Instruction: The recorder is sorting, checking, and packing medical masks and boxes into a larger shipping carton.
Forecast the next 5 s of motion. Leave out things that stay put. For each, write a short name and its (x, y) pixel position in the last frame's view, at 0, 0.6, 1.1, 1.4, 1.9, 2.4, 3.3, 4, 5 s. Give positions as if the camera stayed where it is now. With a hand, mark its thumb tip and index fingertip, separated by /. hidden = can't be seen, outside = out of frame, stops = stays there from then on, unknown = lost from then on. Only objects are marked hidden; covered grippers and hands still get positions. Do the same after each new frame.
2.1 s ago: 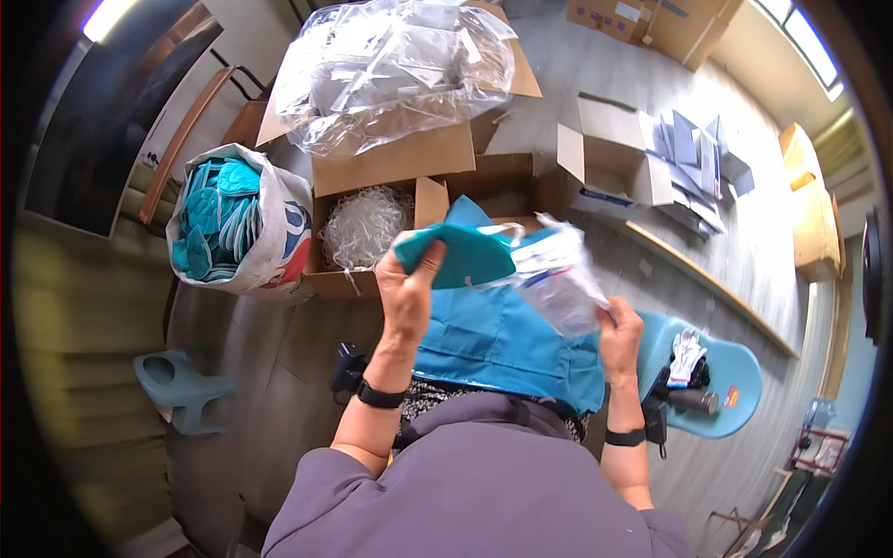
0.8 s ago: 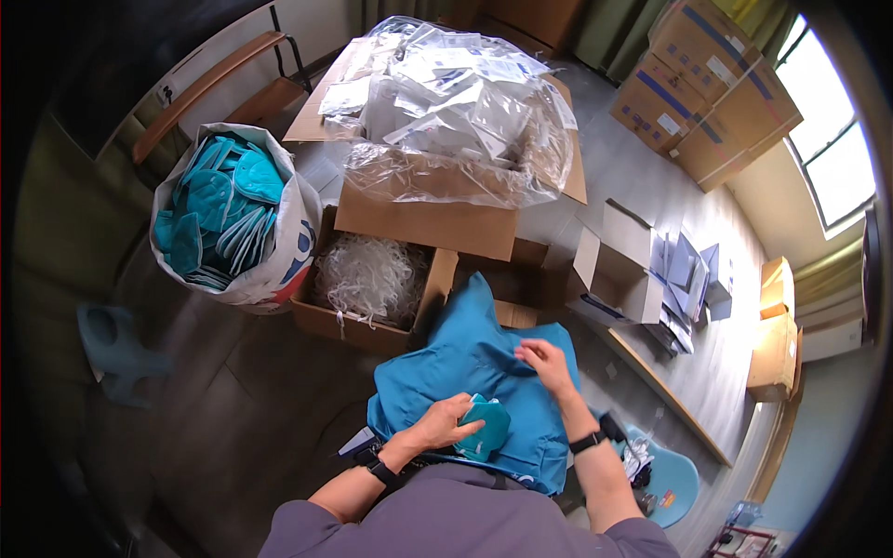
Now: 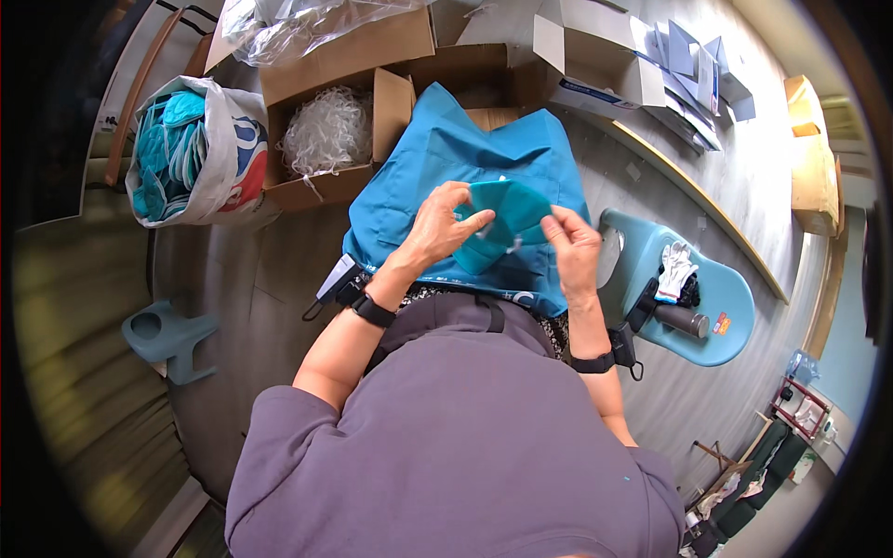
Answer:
teal folded face mask: (518, 211) (558, 198) (557, 180) (567, 161) (624, 157) (603, 188) (571, 231) (463, 200) (463, 196)
teal folded face mask: (481, 244) (473, 236) (476, 239) (476, 239) (476, 239) (476, 239) (476, 239) (476, 239) (540, 196)
left hand: (489, 216)/(483, 204) (460, 235)/(448, 216) (536, 211)/(518, 183) (562, 229)/(556, 223) (466, 191)/(469, 248) (516, 175)/(521, 224) (461, 275)/(444, 305) (416, 172)/(439, 156) (528, 214)/(525, 223)
right hand: (546, 216)/(543, 212) (590, 216)/(585, 215) (592, 204)/(586, 202) (603, 189)/(597, 186) (633, 192)/(626, 189) (537, 185)/(517, 164) (645, 152)/(649, 170) (484, 227)/(501, 212) (596, 179)/(593, 180)

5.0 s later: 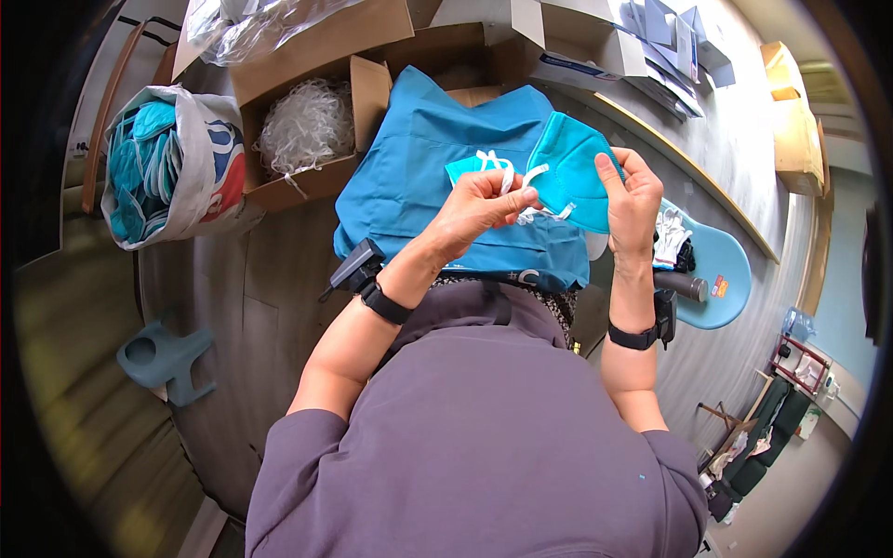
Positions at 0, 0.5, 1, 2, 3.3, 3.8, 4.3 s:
teal folded face mask: (573, 173) (607, 143) (531, 191) (574, 214) (504, 186) (516, 185) (546, 193)
left hand: (534, 193)/(531, 202) (508, 199)/(502, 242) (510, 185)/(515, 218) (428, 260)/(416, 295) (469, 200)/(496, 217) (457, 197)/(482, 215) (444, 183)/(457, 195)
right hand: (599, 154)/(596, 155) (625, 141)/(621, 142) (532, 202)/(517, 167) (609, 161)/(603, 162) (522, 219)/(509, 206) (529, 219)/(508, 214) (558, 211)/(554, 216)

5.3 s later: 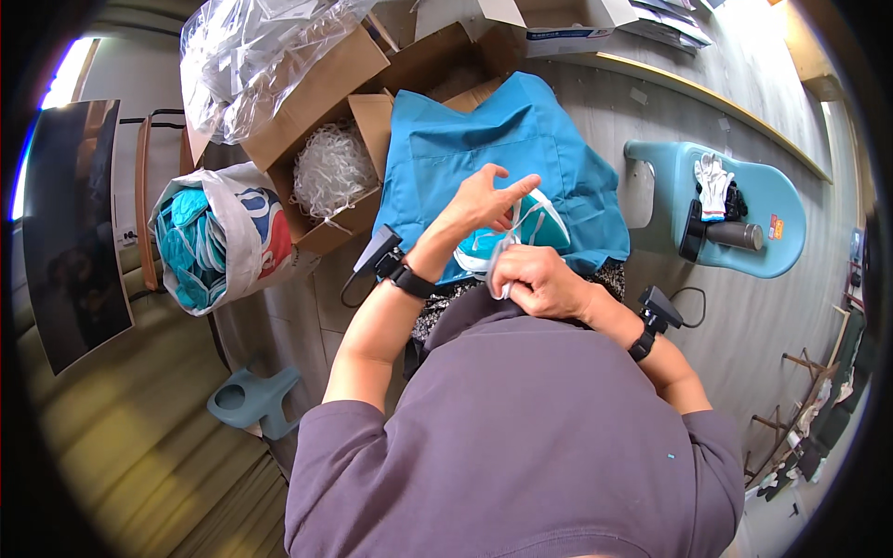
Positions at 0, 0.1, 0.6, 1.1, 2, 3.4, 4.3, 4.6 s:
teal folded face mask: (532, 227) (531, 233) (494, 150) (476, 179) (478, 167) (487, 185) (426, 191) (429, 197)
left hand: (535, 180)/(509, 193) (539, 198)/(515, 201) (504, 176)/(479, 144) (504, 190)/(501, 182) (492, 192)/(490, 187) (488, 223)/(479, 216) (437, 217)/(441, 225) (444, 218)/(447, 224)
right hand: (511, 284)/(507, 289) (494, 294)/(489, 298) (525, 202)/(532, 187) (539, 160)/(541, 163) (508, 207)/(500, 190) (506, 184)/(502, 181) (530, 144)/(527, 153) (474, 217)/(483, 224)

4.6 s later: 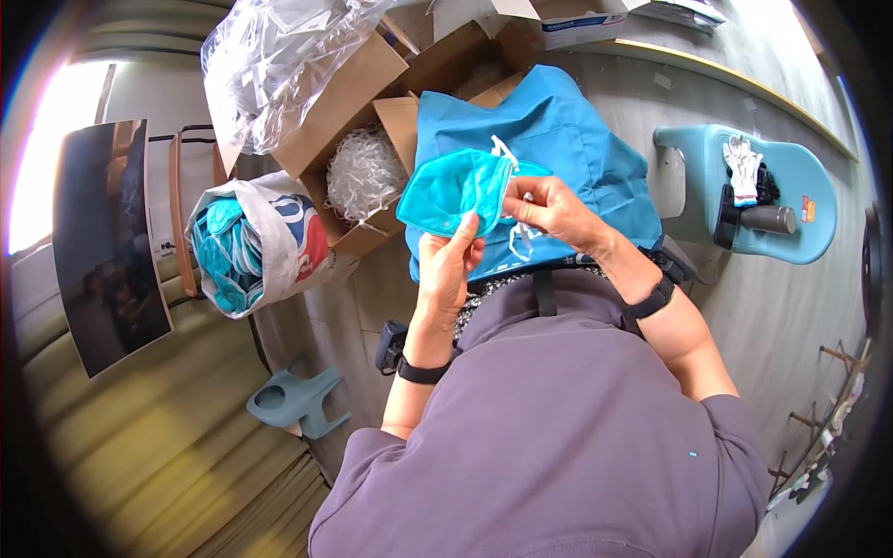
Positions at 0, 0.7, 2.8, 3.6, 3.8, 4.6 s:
teal folded face mask: (532, 174) (506, 191) (462, 186) (504, 183) (502, 184) (453, 158)
teal folded face mask: (455, 193) (495, 249) stops
small bunch of white ear straps: hidden hidden hidden (543, 210) (543, 195) (506, 177)
left hand: (471, 213)/(475, 219) (489, 271)/(465, 273) (489, 200)/(488, 203) (490, 215)/(475, 217) (489, 206)/(472, 224) (466, 192)/(454, 189)
right hand: (501, 210)/(510, 217) (526, 180)/(544, 172) (505, 202)/(515, 201) (523, 173)/(519, 172) (525, 161)/(532, 146) (505, 160)/(499, 181)

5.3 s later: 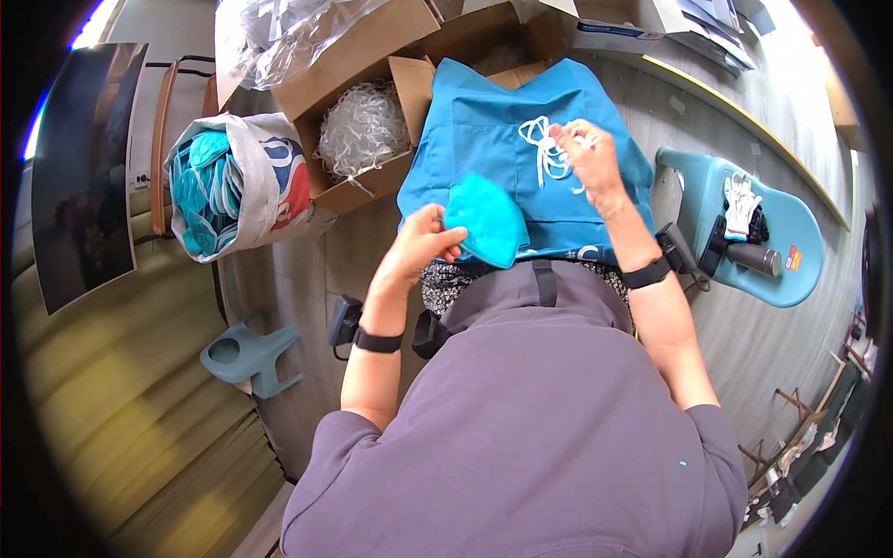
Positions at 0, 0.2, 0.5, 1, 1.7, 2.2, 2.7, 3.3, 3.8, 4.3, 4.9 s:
teal folded face mask: (486, 218) (486, 216) (466, 212) (210, 155) (210, 155) (210, 155) hidden hidden hidden hidden hidden
small bunch of white ear straps: (547, 148) (539, 151) (528, 161) (526, 168) (401, 177) hidden hidden hidden hidden hidden hidden
left hand: (462, 228)/(452, 219) (467, 225)/(452, 223) (440, 206)/(433, 193) (213, 181)/(229, 178) (357, 153)/(379, 161) (350, 126)/(328, 122) (474, 126)/(460, 97) (464, 133)/(453, 113) (469, 127)/(460, 109) stops
right hand: (551, 131)/(556, 146) (508, 192)/(527, 197) (513, 193)/(518, 200) (528, 183)/(539, 205) (476, 170)/(456, 174) (569, 132)/(558, 140) (520, 47)/(527, 46) (490, 99)/(489, 81) (504, 89)/(504, 86) (519, 84)/(516, 79) (500, 96)/(497, 83)

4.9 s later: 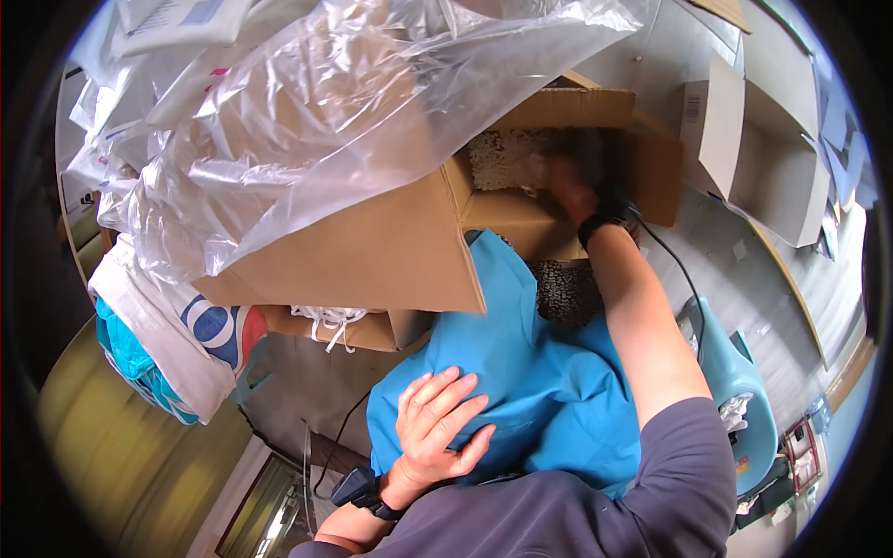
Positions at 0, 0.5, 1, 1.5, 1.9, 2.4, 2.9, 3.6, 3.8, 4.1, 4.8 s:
large tangle of white ear straps: (541, 167) (613, 165) (622, 171) (611, 166) (611, 151) (614, 328) (254, 329) (335, 310) (335, 310) (335, 310) hidden
left hand: (487, 423)/(484, 399) (505, 407)/(498, 386) (572, 139)/(609, 134) (566, 130)/(595, 127) (641, 171)/(643, 160) (646, 415)/(626, 407) (128, 391)/(174, 395) (341, 327)/(329, 325) (616, 367)/(591, 361) (686, 337)/(670, 343) (686, 303)/(667, 311)
right hand: (538, 168)/(539, 142) (629, 183)/(616, 144) (638, 236)/(655, 162) (667, 176)/(662, 132) (757, 261)/(670, 176) (765, 392)/(636, 284) (456, 490)/(450, 486) (654, 297)/(642, 298) (607, 204)/(604, 201) (579, 174)/(578, 170) (546, 147)/(550, 146)

